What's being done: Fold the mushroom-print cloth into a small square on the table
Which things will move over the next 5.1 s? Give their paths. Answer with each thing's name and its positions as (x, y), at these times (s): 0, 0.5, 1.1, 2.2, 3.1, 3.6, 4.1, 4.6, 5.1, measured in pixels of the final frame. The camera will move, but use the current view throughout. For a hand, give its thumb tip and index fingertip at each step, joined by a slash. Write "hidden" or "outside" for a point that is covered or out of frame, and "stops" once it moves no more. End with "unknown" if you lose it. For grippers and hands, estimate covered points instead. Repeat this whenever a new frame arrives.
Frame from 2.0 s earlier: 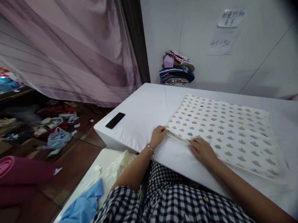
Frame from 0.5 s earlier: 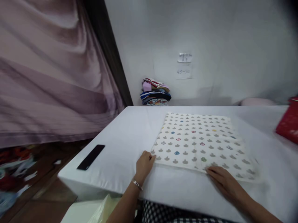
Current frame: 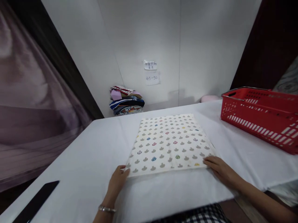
white mushroom-print cloth: (170, 139) (173, 143) (176, 143) (174, 140) (171, 144) (172, 143) (174, 141) stops
left hand: (128, 168)/(126, 168) (134, 180)/(134, 176) (141, 145)/(139, 147) (141, 122)/(136, 122) (147, 130)/(143, 127) (149, 137)/(147, 133) (162, 186)/(163, 173) (160, 177)/(165, 170) (160, 173)/(164, 166)
right hand: (212, 167)/(203, 163) (222, 159)/(215, 157) (189, 161)/(183, 154) (179, 168)/(172, 157) (182, 119)/(183, 117) (207, 150)/(203, 141) (216, 169)/(208, 161) (207, 165)/(198, 161) (200, 162)/(194, 158)

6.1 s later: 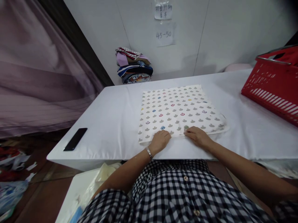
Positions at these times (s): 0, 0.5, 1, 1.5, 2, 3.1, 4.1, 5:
left hand: (169, 137)/(169, 138) (165, 139)/(168, 137) (165, 140)/(168, 138) (163, 140)/(165, 140) (149, 141)/(154, 140) (151, 141)/(158, 140) (135, 145)/(140, 141) (140, 146)/(146, 143)
right hand: (187, 135)/(183, 135) (191, 138)/(185, 137) (190, 138)/(184, 138) (180, 139)/(176, 140) (175, 139)/(171, 140) (215, 135)/(208, 133) (219, 137)/(212, 134) (214, 139)/(207, 136)

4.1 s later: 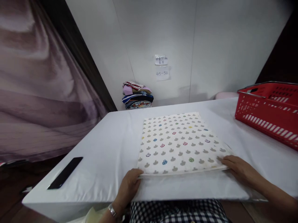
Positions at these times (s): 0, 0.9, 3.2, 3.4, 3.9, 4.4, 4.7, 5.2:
white mushroom-print cloth: (179, 139) (179, 140) (165, 129) (164, 128) (164, 127) (180, 133) (179, 133) (177, 133)
left hand: (136, 179)/(142, 174) (143, 180)/(149, 176) (136, 124)/(136, 127) (138, 130)/(138, 132) (151, 149)/(151, 147) (203, 179)/(209, 193) (150, 143)/(151, 143) (137, 133)/(138, 132)

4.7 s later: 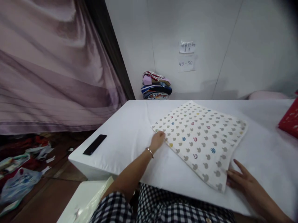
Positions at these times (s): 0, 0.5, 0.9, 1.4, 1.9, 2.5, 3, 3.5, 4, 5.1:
white mushroom-print cloth: (198, 131) (195, 131) (193, 130) stops
left hand: (165, 135)/(166, 135) (153, 123)/(154, 123) (151, 123)/(151, 122) (176, 139)/(176, 133) (173, 139)/(175, 133) stops
right hand: (227, 170)/(233, 160) (217, 174)/(221, 162) (213, 178)/(209, 167) (234, 140)/(230, 138) (239, 121)/(240, 122) (238, 122)/(238, 123) (237, 119)/(236, 122) (244, 122)/(244, 124) (245, 117)/(241, 121) (205, 117)/(206, 112)

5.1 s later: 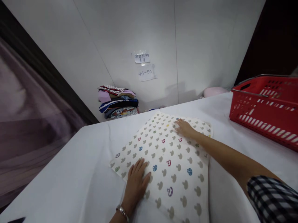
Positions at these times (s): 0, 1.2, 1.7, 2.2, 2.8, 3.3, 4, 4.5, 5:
white mushroom-print cloth: (167, 151) (171, 150) (169, 154) (171, 155) (168, 166) (175, 184) (173, 191) (162, 160) (161, 157)
left hand: (147, 174)/(148, 163) (149, 174)/(149, 164) outside/(188, 220) (193, 218)/(198, 214) outside outside outside (116, 166)/(117, 166) (117, 163)/(119, 165)
right hand: (176, 129)/(175, 122) (207, 140)/(206, 135) (213, 177)/(201, 165) (209, 185)/(196, 174) (211, 169)/(200, 160) (253, 180)/(238, 171) (250, 166)/(243, 156) (183, 124)/(184, 123) (179, 124)/(180, 123)

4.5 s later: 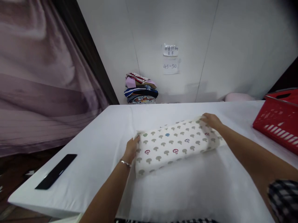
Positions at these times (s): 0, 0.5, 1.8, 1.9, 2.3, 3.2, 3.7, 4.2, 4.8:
white mushroom-print cloth: (177, 143) (174, 142) (173, 141) (173, 141) (173, 141) (174, 146) (173, 141) (172, 141) (171, 139)
left hand: (141, 136)/(141, 137) (139, 136)/(140, 138) (138, 135)/(139, 139) (138, 135)/(139, 139) (137, 137)/(135, 133) (137, 139)/(140, 133) (139, 136)/(140, 134) (137, 137)/(139, 135) (136, 136)/(134, 131)
right hand: (202, 119)/(202, 119) (196, 119)/(197, 119) (173, 124)/(173, 124) (173, 124)/(173, 125) (166, 130)/(165, 124) unknown

